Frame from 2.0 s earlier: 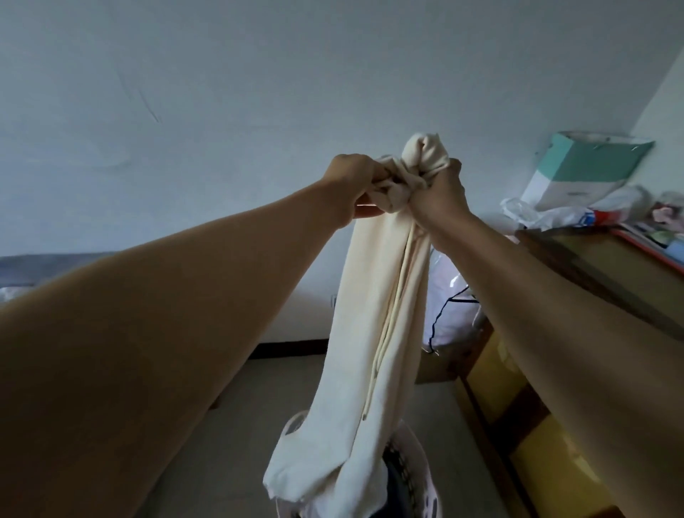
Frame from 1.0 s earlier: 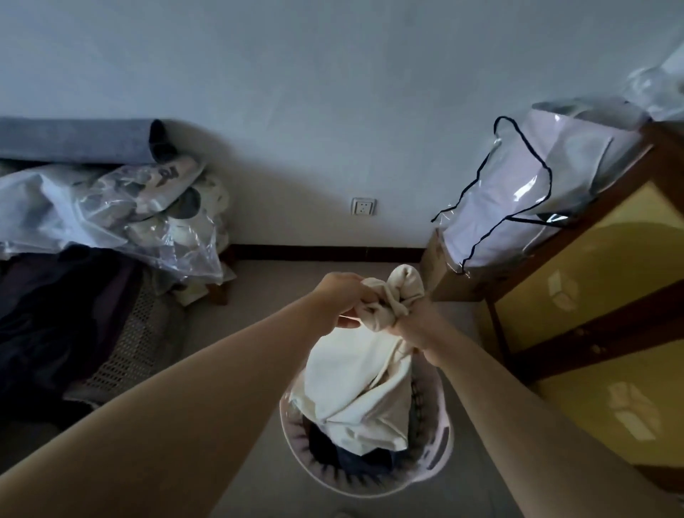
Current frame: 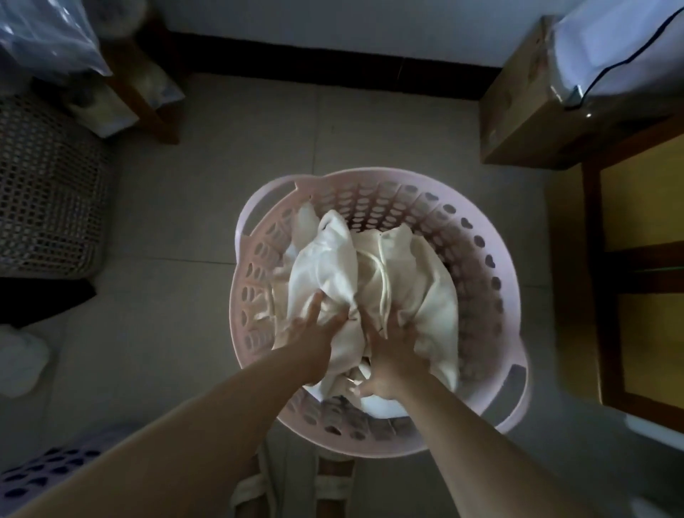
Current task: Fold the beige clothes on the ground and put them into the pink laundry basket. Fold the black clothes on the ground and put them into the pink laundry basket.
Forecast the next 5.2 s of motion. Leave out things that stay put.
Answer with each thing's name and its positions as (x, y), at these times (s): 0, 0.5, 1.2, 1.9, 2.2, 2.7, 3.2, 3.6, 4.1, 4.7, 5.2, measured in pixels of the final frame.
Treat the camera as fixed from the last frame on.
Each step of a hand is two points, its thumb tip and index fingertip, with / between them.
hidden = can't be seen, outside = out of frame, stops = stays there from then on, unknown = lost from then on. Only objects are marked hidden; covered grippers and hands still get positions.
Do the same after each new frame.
beige drawstring pants: (369, 299) (364, 325) stops
black garment: (37, 299) (37, 299) (37, 299) (37, 299) (37, 299) (37, 299) (37, 299) outside outside hidden hidden
left hand: (311, 363)/(348, 302) (336, 358)/(344, 335) (304, 360)/(315, 311) outside outside outside outside outside outside unknown
right hand: (347, 381)/(366, 303) (350, 364)/(357, 329) (333, 356)/(340, 299) (18, 305)/(16, 242) outside outside outside outside unknown

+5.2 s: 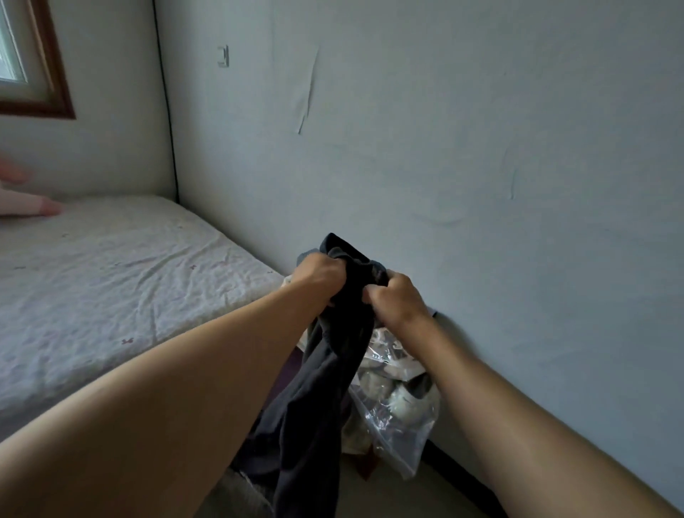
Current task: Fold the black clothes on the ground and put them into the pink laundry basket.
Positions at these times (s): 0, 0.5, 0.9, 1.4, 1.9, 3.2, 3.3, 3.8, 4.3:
black garment: (321, 379) (452, 399) (619, 461) outside outside outside outside outside outside
left hand: (337, 262)/(336, 280) (523, 266)/(537, 268) outside/(669, 321) outside unknown
right hand: (357, 292)/(363, 295) (548, 295)/(548, 302) outside outside unknown

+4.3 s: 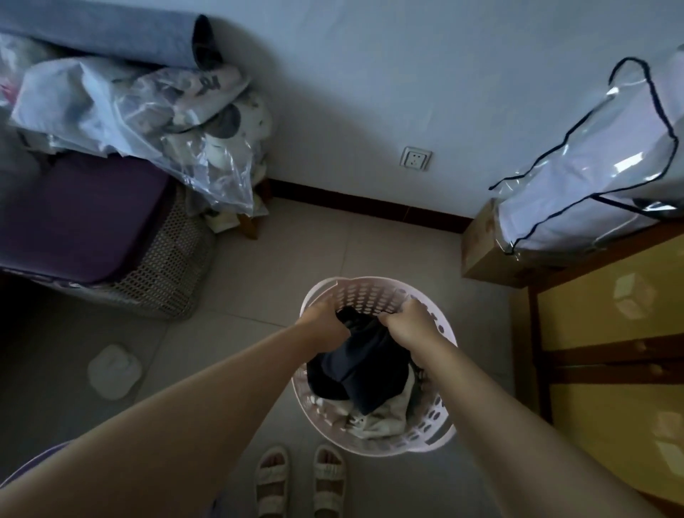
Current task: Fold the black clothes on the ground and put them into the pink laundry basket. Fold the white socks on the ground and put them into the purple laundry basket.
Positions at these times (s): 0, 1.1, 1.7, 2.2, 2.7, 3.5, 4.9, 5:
black garment: (361, 363) (352, 338) stops
white socks: (113, 372) (113, 372) (113, 372) (113, 372) (113, 372) (111, 368) (100, 381) (91, 396)
left hand: (342, 331)/(342, 298) (20, 333)/(13, 329) (58, 347)/(43, 349) (123, 375)/(115, 373) (146, 380)/(146, 373) (59, 368)/(48, 366) outside outside
right hand: (378, 314)/(394, 307) (26, 310)/(57, 288) (45, 342)/(61, 327) (120, 365)/(115, 354) (144, 364)/(135, 358) (77, 362)/(69, 350) outside outside

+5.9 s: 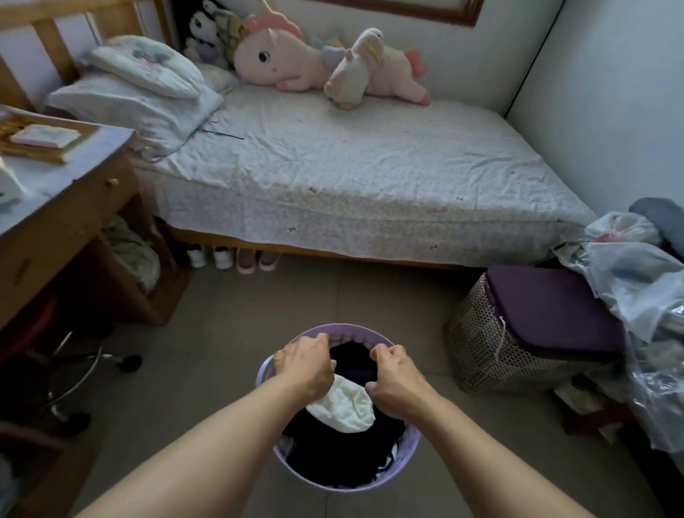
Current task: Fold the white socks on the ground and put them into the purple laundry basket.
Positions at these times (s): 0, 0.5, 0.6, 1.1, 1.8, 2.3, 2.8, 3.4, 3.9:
left hand: (332, 354)/(321, 343) (355, 469)/(345, 433) (364, 491)/(356, 450) outside outside outside outside outside outside
right hand: (375, 381)/(371, 358) (400, 469)/(404, 418) (411, 494)/(416, 436) outside outside outside outside outside outside

